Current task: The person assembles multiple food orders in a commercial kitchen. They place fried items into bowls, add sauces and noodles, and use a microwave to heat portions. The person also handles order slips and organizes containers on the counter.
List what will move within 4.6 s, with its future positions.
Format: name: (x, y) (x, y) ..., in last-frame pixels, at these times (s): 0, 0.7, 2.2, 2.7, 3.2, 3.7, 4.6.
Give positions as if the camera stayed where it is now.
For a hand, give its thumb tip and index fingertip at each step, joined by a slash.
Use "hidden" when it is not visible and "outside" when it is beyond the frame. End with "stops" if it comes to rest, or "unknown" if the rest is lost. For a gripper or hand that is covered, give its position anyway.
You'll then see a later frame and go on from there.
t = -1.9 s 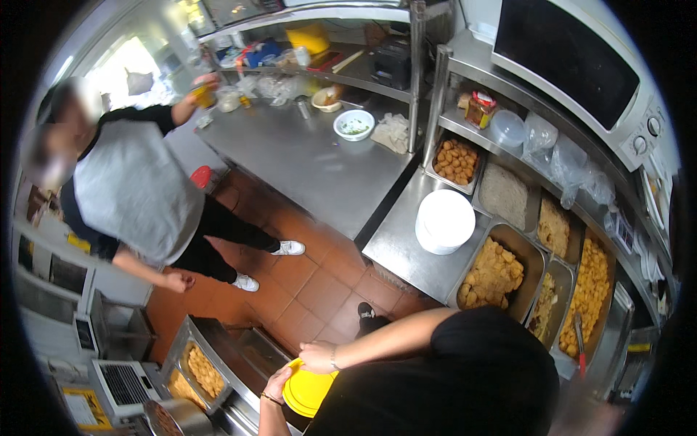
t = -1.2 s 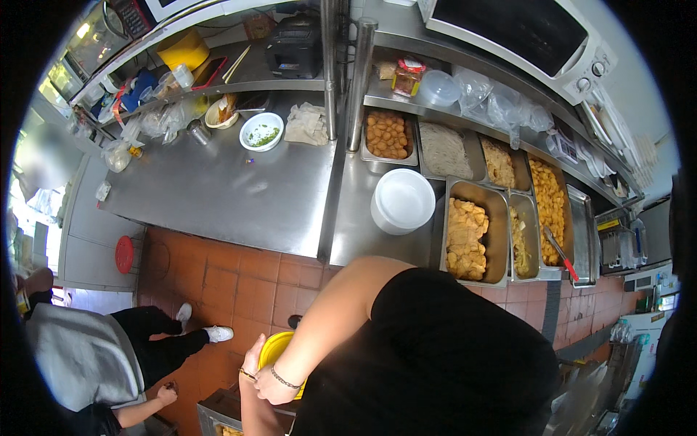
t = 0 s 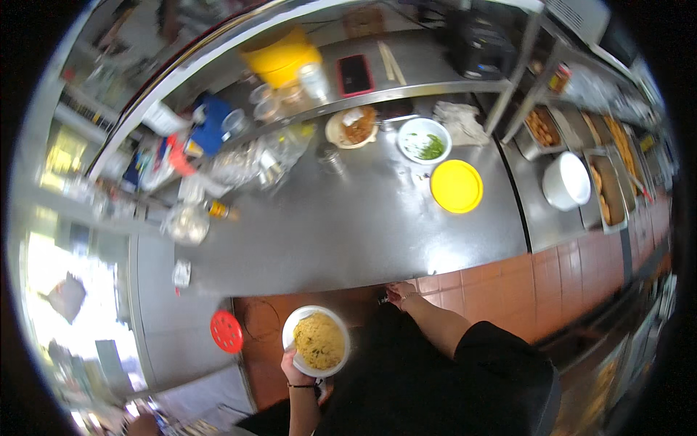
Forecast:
white bowl of noodles: (316, 341) (343, 326) (390, 292) (395, 279) (401, 271) stops
black tongs: hidden hidden hidden hidden (416, 253) (408, 283) (418, 258)
left hand: (293, 345)/(308, 327) (335, 306)/(346, 309) (379, 292)/(383, 284) (385, 279)/(388, 272) (390, 270)/(395, 264) stops
right hand: (391, 288)/(389, 287) (451, 361)/(449, 364) (406, 255)/(404, 256) (423, 255)/(431, 248) (414, 260)/(420, 256) (413, 300)/(419, 288) (420, 275)/(425, 269)

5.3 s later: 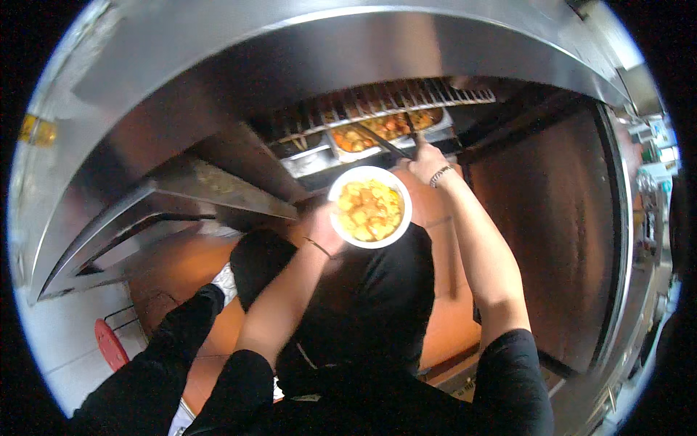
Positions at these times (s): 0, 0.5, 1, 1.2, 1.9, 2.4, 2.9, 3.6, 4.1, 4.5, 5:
white bowl of noodles: (369, 207) (407, 225) (412, 237) (413, 241) (381, 261) (284, 236) (413, 93) (634, 182) (608, 150) (627, 195) (644, 228)
steel fridge door: (550, 234) (550, 234) (550, 234) (550, 234) (550, 234) (477, 196) (491, 100) hidden hidden hidden hidden
steel fridge door: (163, 218) (130, 237) (175, 367) (171, 366) (179, 177) hidden hidden hidden hidden hidden hidden
black tongs: (392, 140) (399, 156) (399, 156) (399, 156) hidden hidden hidden hidden hidden hidden hidden
left hand: (337, 209)/(351, 194) (381, 239)/(380, 217) unknown
right hand: (400, 163)/(419, 136) (218, 252)/(237, 206) (272, 409)/(262, 370) (278, 405)/(263, 369) (513, 257)/(510, 244) (411, 287)/(418, 304) (445, 218)/(428, 213) (579, 333)/(575, 333) (617, 196)/(611, 197) (622, 157)/(621, 157) (613, 173)/(609, 177)

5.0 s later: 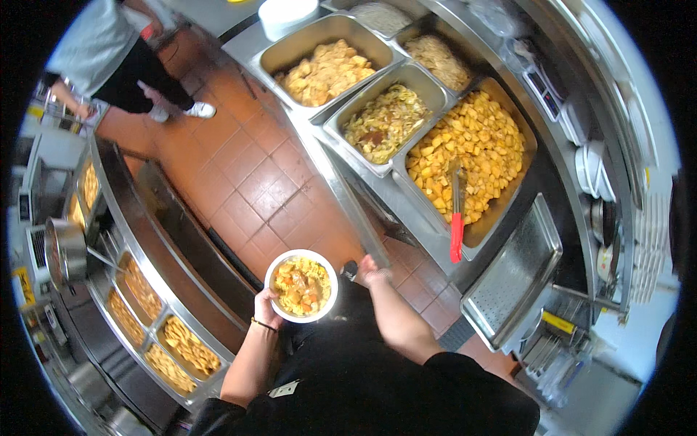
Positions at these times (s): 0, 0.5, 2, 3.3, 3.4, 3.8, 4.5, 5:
white bowl of noodles: (302, 286) (271, 270) (307, 166) (303, 164) (307, 159) (307, 156) (292, 172) (243, 197)
steel fridge door: (340, 196) (192, 178) stops
steel tray of braised pork: hidden (384, 194) (364, 180) (355, 182) (359, 181) (368, 185) (345, 191) (345, 191)
red-handled steel tongs: (456, 213) (456, 213) hidden hidden hidden hidden hidden (589, 249)
left hand: (276, 292)/(288, 272) (250, 279)/(257, 264) (295, 172)/(297, 161) (292, 168)/(295, 157) (295, 165)/(297, 154) (298, 161)/(300, 151) (280, 177)/(283, 167) (226, 206)/(234, 192)
right hand: (386, 264)/(374, 257) (383, 263)/(380, 267) (359, 206)/(358, 207) (347, 202)/(345, 200) (345, 201)/(343, 199) (341, 199)/(340, 197) (340, 204)/(338, 203) (349, 433)/outside

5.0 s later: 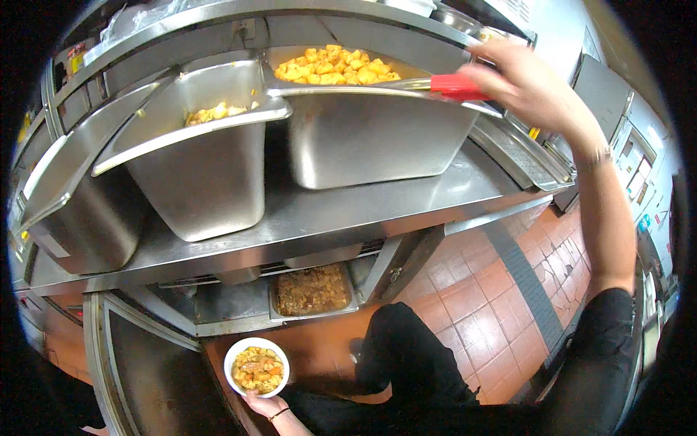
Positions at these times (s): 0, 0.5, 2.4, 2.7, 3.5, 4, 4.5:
white bowl of noodles: (256, 368) (283, 351) (296, 336) (302, 337) (301, 339) (289, 347) (287, 366)
red-handled steel tongs: (427, 85) (520, 108) (347, 289) (345, 295) (345, 285) (305, 287) (241, 270)
left hand: (252, 389)/(244, 376) (275, 371)/(265, 357) (292, 353)/(280, 341) (297, 353)/(286, 342) (297, 355)/(287, 346) (290, 364)/(274, 357) (293, 385)/(275, 380)
right hand: (475, 89)/(486, 76) (557, 173)/(550, 154) (366, 287)/(364, 283) (362, 298)/(366, 296) (370, 293)/(362, 282) (326, 297)/(322, 286) (234, 260)/(230, 261)

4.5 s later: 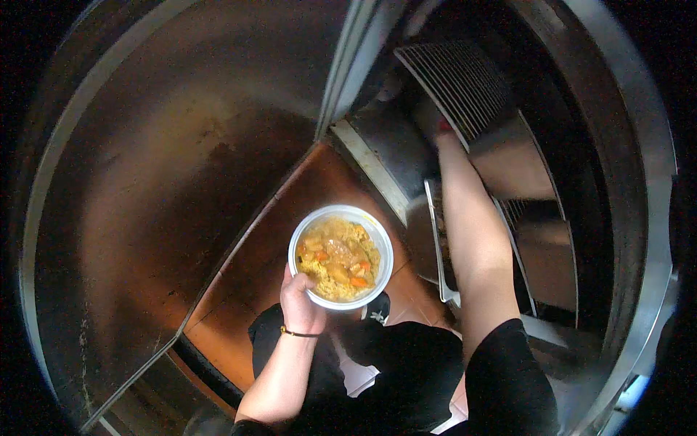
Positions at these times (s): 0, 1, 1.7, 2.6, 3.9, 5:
white bowl of noodles: (340, 257) (312, 241) (328, 230) (331, 224) (333, 232) (332, 231)
red-handled steel tongs: (442, 125) (385, 158) (427, 192) (414, 201) (407, 175) (402, 258)
steel tray of chicken stew: hidden (404, 141) (390, 158) stops
left hand: (311, 282)/(307, 246) (285, 260)/(288, 228) (297, 249)/(298, 217) (299, 232)/(304, 215) (285, 227)/(304, 215) (294, 226)/(309, 218)
right hand: (451, 109)/(445, 105) (395, 141)/(392, 146) (442, 227)/(435, 210) (440, 250)/(438, 238) (426, 194)/(437, 186) (436, 300)/(443, 270)

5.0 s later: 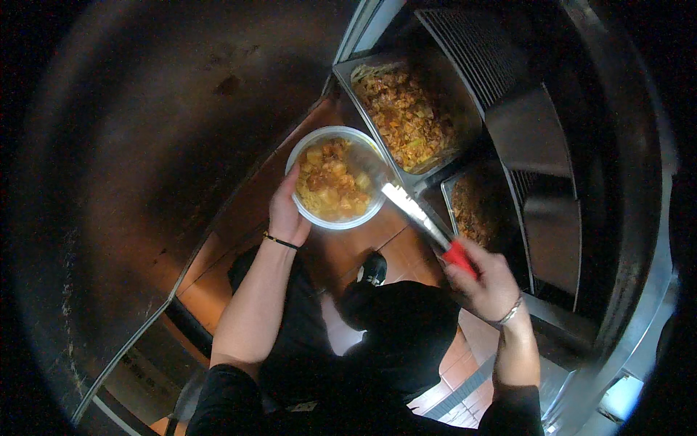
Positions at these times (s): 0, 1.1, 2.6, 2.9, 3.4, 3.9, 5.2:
white bowl of noodles: (337, 178) (340, 174) (341, 173) (370, 167) hidden hidden hidden
red-handled steel tongs: (419, 216) (415, 210) (429, 177) (437, 160) (417, 295) (624, 294) (602, 313)
left hand: (295, 168)/(311, 161) (301, 166)/(316, 158) (305, 156)/(319, 149) (332, 152)/(342, 147) unknown
right hand: (453, 265)/(459, 235) (446, 269)/(452, 240) (446, 220)/(458, 204) (463, 203)/(463, 193) (601, 393)/(588, 430) unknown

